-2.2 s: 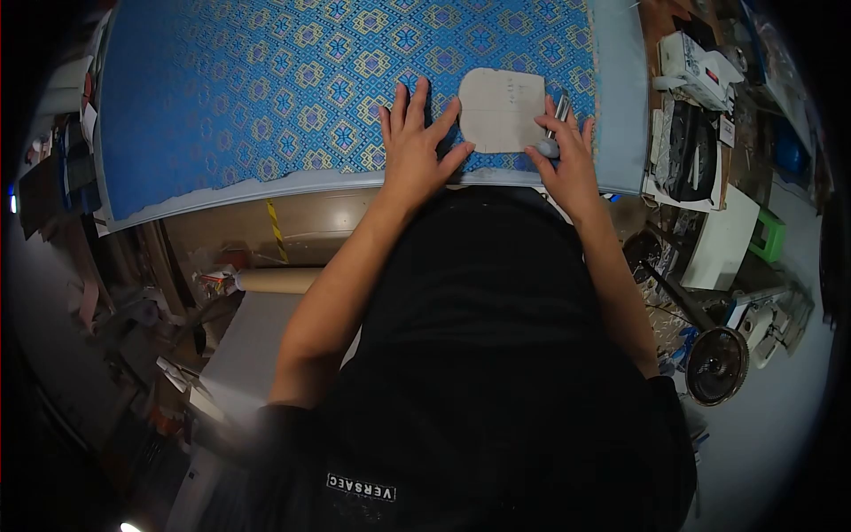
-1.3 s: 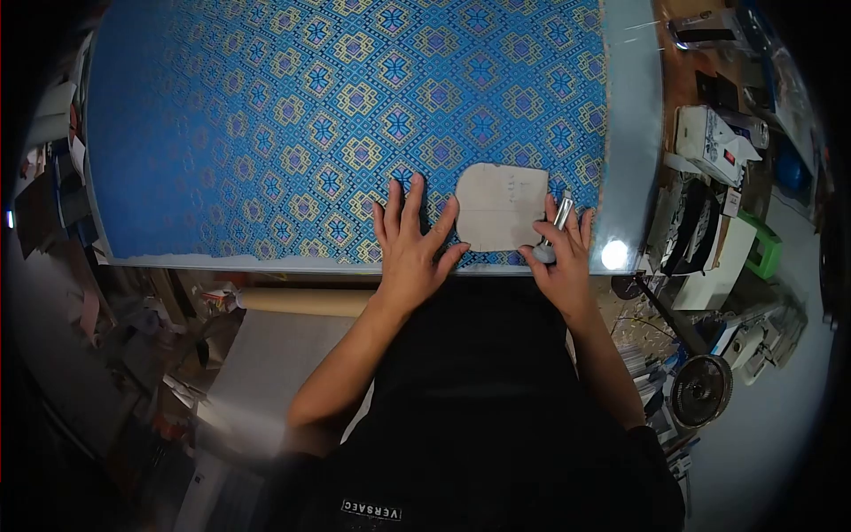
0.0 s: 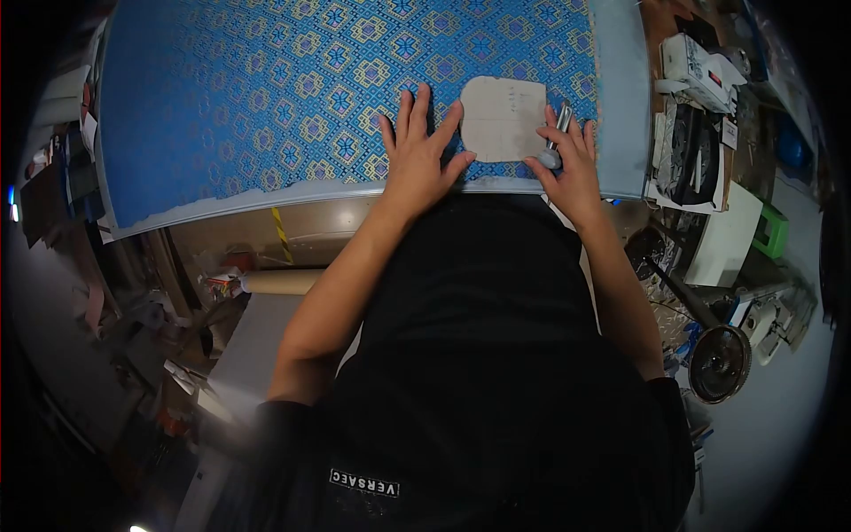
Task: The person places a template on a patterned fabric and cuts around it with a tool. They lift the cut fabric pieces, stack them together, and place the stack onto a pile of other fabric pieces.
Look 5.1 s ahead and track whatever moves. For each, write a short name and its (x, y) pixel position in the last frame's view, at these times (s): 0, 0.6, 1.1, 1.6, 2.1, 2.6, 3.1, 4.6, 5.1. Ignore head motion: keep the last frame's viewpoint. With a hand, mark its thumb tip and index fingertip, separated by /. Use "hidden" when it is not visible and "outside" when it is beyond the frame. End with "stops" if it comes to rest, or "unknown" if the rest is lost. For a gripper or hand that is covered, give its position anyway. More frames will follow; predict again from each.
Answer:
gray-handled cutting tool: (557, 137) (556, 139) (558, 145) (557, 141) (556, 138) (601, 175) (571, 183) (562, 102) (575, 94)
right hand: (529, 159)/(540, 132) (530, 160)/(540, 133) (529, 166)/(540, 140) (529, 163)/(540, 135) (529, 160)/(541, 132) (584, 164)/(593, 152) (563, 178)/(574, 177) (550, 98)/(565, 98) (567, 94)/(575, 84)

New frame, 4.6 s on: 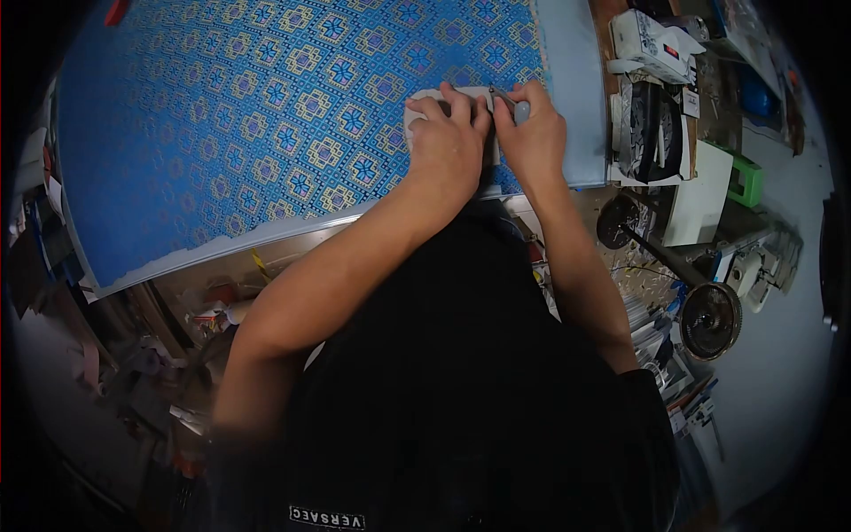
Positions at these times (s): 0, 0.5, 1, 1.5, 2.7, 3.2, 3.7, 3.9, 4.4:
gray-handled cutting tool: (509, 104) (522, 94) (514, 75) (488, 76) (413, 74) (393, 95) (388, 145) (386, 139) (535, 169)
left hand: (467, 146)/(479, 95) (471, 142)/(472, 93) (475, 140)/(473, 98) (476, 135)/(470, 100) (476, 138)/(464, 109) (471, 139)/(463, 107) (475, 142)/(464, 109) (472, 144)/(455, 111) (472, 149)/(437, 108)
right hand: (496, 102)/(512, 100) (514, 95)/(521, 83) (511, 84)/(512, 70) (484, 86)/(484, 71) (417, 80)/(405, 75) (400, 98)/(388, 98) (399, 139)/(391, 141) (404, 137)/(395, 135) (531, 168)/(522, 164)

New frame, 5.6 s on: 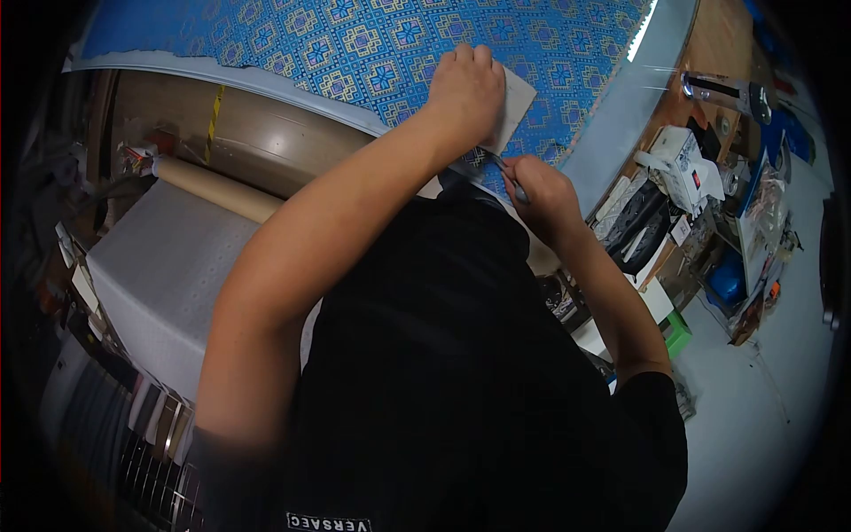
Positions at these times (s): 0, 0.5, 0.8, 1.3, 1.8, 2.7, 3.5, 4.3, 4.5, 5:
pale cardboard template with rounded end: (499, 105) (499, 105) (499, 105) (499, 105) (499, 105) (499, 105) (488, 95) (539, 26) stops
gray-handled cutting tool: (507, 174) (480, 162) (465, 154) (451, 155) (437, 153) (429, 113) (522, 150) (584, 78) (571, 71) (570, 66)
left hand: (484, 131)/(484, 70) (468, 95)/(484, 80) (464, 99)/(484, 83) (446, 106)/(475, 83) (440, 112)/(468, 93) (451, 90)/(480, 84) (413, 116)/(435, 94) (481, 14)/outside (485, 23)/outside (486, 27)/outside
right hand: (506, 179)/(513, 176) (480, 159)/(486, 157) (462, 155)/(469, 150) (447, 155)/(457, 148) (430, 145)/(445, 138) (423, 108)/(444, 106) (506, 137)/(527, 130) (560, 67)/(580, 64) (546, 66)/(569, 61) (536, 66)/(564, 57)

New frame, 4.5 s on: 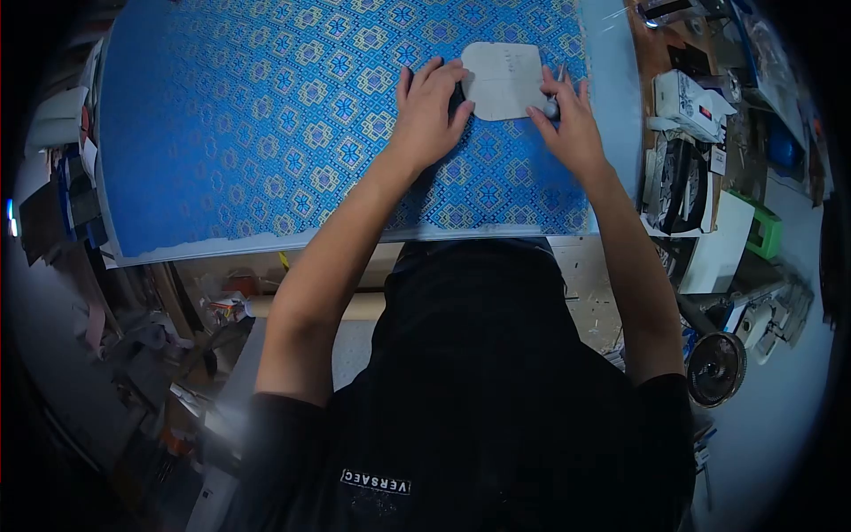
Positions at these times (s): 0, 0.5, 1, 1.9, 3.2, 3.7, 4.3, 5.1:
gray-handled cutting tool: (555, 96) (551, 92) (553, 93) (556, 96) (554, 100) (550, 90) (549, 90) (585, 113)
left hand: (465, 103)/(464, 71) (468, 106)/(462, 68) (473, 111)/(462, 71) (473, 116)/(465, 77) (472, 117)/(466, 83) (472, 117)/(466, 86) (471, 113)/(467, 85) (490, 87)/(486, 72)

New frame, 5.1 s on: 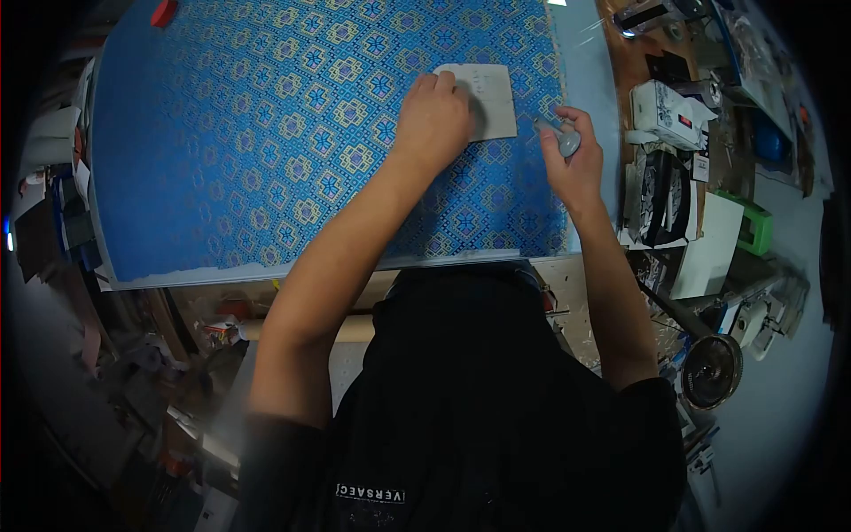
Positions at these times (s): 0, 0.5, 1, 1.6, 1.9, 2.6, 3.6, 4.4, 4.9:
gray-handled cutting tool: (558, 134) (543, 152) (540, 149) (541, 149) (537, 138) (530, 73) (529, 51) (466, 44) (451, 42)
left hand: (463, 114)/(459, 99) (490, 120)/(487, 82) (492, 123)/(488, 82) (492, 123)/(490, 83) (490, 121)/(491, 83) (486, 117)/(488, 81) (491, 113)/(488, 75) stops
right hand: (540, 131)/(551, 125) (533, 150)/(542, 147) (531, 149)/(542, 149) (529, 148)/(544, 148) (524, 135)/(540, 136) (515, 71)/(529, 69) (527, 60)/(525, 46) (465, 55)/(462, 40) (453, 53)/(447, 42)

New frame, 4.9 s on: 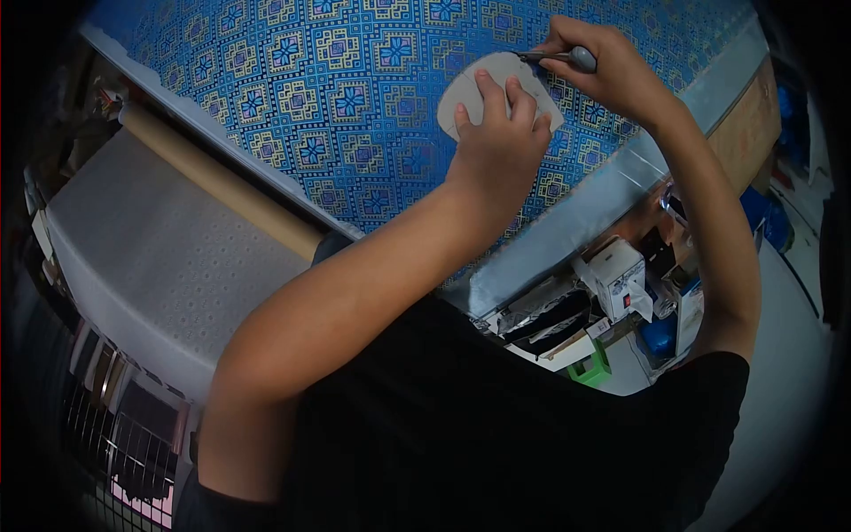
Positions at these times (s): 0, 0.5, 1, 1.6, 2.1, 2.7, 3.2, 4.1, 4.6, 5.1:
gray-handled cutting tool: (560, 57) (547, 42) (517, 38) (477, 57) (591, 154) (531, 210) (529, 209) (483, 169) (470, 167) (450, 158)
left hand: (514, 146)/(543, 113) (516, 143)/(539, 111) (517, 138)/(538, 110) (515, 143)/(532, 112) (497, 117)/(519, 95) (498, 118)/(537, 91) (488, 122)/(531, 97) (464, 111)/(514, 91) (455, 105)/(510, 89) (449, 114)/(492, 92)
right hand: (548, 65)/(557, 53) (554, 44)/(562, 32) (557, 19)/(564, 9) (481, 22)/(491, 9) (574, 160)/(587, 150) (519, 210)/(526, 202) (519, 211)/(528, 204) (479, 172)/(491, 162) (458, 166)/(473, 156) (435, 152)/(450, 154)

